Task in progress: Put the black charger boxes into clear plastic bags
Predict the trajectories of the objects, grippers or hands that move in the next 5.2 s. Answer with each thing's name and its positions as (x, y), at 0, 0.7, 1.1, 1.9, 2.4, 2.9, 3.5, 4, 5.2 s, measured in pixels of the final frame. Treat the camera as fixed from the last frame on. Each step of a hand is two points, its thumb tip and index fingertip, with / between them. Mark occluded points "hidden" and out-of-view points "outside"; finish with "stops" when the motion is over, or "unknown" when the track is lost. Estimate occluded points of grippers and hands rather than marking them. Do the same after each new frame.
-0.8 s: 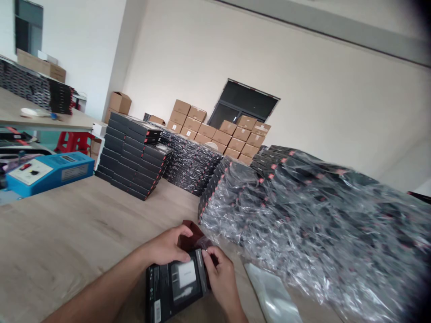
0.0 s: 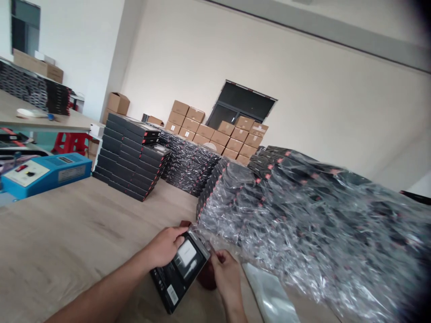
black charger box: (181, 269) (177, 281) (180, 279) (184, 267) (194, 258) (195, 263) (195, 260) (207, 258) hidden
clear plastic bag: (201, 238) (203, 243) (205, 241) (205, 235) (209, 230) (200, 247) (195, 265) (198, 277) hidden
dark red cloth: (205, 269) (205, 269) (205, 269) (205, 269) (205, 269) (205, 269) (205, 269) (205, 269) (199, 250)
left hand: (184, 237)/(194, 231) (185, 250)/(196, 245) (186, 247)/(196, 241) (184, 236)/(193, 231) (194, 237)/(193, 227) unknown
right hand: (212, 249)/(213, 260) (208, 252)/(213, 260) (214, 247)/(216, 252) (212, 250)/(211, 253) (219, 246)/(220, 248) (197, 282)/(196, 251) (204, 263)/(204, 246) (223, 243)/(215, 243) (189, 250)/(186, 245)

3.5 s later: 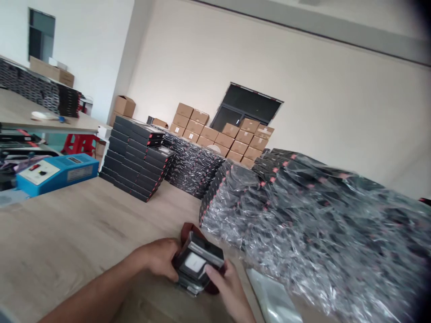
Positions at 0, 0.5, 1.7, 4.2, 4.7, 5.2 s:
black charger box: (197, 263) (210, 261) hidden hidden hidden hidden
clear plastic bag: (197, 267) (200, 280) hidden hidden hidden hidden
dark red cloth: (190, 235) (190, 235) (203, 254) (181, 252) (211, 266) (211, 266)
black charger box: (165, 152) (165, 152) (174, 152) (177, 226) (181, 235) (187, 286)
clear plastic bag: hidden hidden hidden hidden (263, 293) (278, 320)
right hand: (207, 266)/(206, 249) (226, 246)/(218, 246) (192, 252)/(188, 247) (179, 263)/(168, 249) (261, 284)/(260, 286) (282, 321)/outside

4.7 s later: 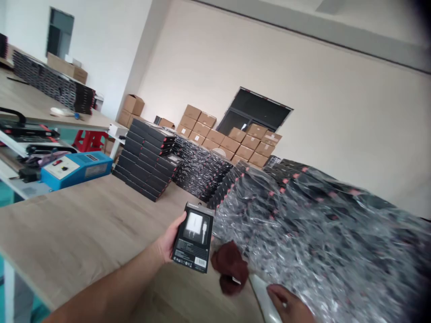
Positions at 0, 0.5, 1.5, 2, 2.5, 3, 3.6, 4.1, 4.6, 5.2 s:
black charger box: (193, 237) (195, 285) (191, 288) (187, 277) (187, 273) (188, 280) (186, 286) (187, 278) (184, 281) (186, 267)
clear plastic bag: (264, 298) outside (211, 254) (197, 245) (203, 240) (212, 249) (207, 243) (208, 240) (203, 238) (205, 234)
left hand: (185, 211)/(204, 225) (195, 264)/(206, 245) (203, 261)/(201, 264) (196, 247)/(188, 251) (197, 246)/(188, 249) (191, 257)/(197, 241) (195, 268)/(195, 247) (197, 253)/(202, 238) (194, 250)/(202, 246) (194, 240)/(200, 237)
right hand: (262, 289)/(261, 291) outside (216, 233)/(216, 243) (201, 256)/(201, 257) (208, 251)/(208, 251) (230, 250)/(229, 250) (213, 247)/(211, 252) (212, 248)/(210, 251) (214, 248)/(213, 255) (216, 251)/(213, 253)

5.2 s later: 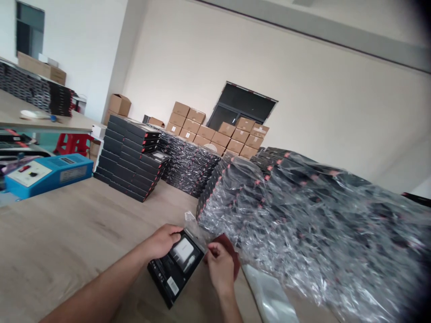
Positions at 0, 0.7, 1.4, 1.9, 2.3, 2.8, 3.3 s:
black charger box: (176, 266) (179, 261) (189, 249) (188, 249) (188, 247) (215, 247) (201, 218)
clear plastic bag: (196, 231) (199, 228) (203, 222) (197, 226) (189, 249) (201, 266) (193, 237)
left hand: (183, 237)/(191, 234) (181, 233)/(187, 225) (188, 228)/(187, 220) (179, 253)/(182, 236) (169, 266)/(174, 253) (175, 283)/(184, 263) (192, 242)/(193, 214)
right hand: (208, 246)/(206, 249) (208, 247)/(206, 248) (210, 239)/(213, 241) (198, 253)/(199, 238) (185, 272)/(186, 248) (230, 239)/(227, 240) (201, 244)/(194, 242)

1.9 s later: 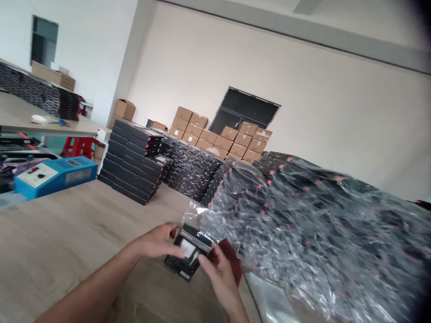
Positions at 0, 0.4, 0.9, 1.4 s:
black charger box: (189, 252) (189, 250) (215, 251) (202, 221)
clear plastic bag: (197, 229) (190, 252) (202, 270) (194, 240)
left hand: (179, 256)/(183, 239) (169, 269)/(175, 256) (174, 287)/(185, 267) (193, 245)/(193, 217)
right hand: (198, 257)/(200, 241) (185, 276)/(187, 251) (231, 243)/(228, 244) (201, 248)/(195, 246)

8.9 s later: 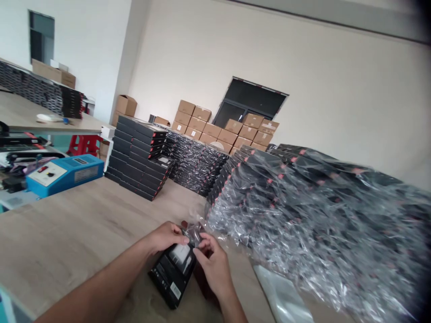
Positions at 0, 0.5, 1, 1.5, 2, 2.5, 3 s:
black charger box: (175, 272) (176, 259) (168, 259) (176, 284) (176, 265) (177, 266) (179, 257)
clear plastic bag: (195, 233) (206, 233) (196, 229) (196, 227) (196, 226) (196, 230) (193, 220)
left hand: (190, 240)/(183, 243) (183, 237)/(186, 216) (176, 237)/(182, 224) (191, 261)/(189, 240) (184, 239)/(190, 223) (184, 237)/(193, 232) (180, 229)/(186, 219)
right hand: (198, 245)/(201, 235) (224, 238)/(222, 237) (197, 236)/(196, 241) (208, 234)/(208, 236) (208, 235)/(205, 233) (208, 237)/(207, 239) (209, 241)/(206, 241)

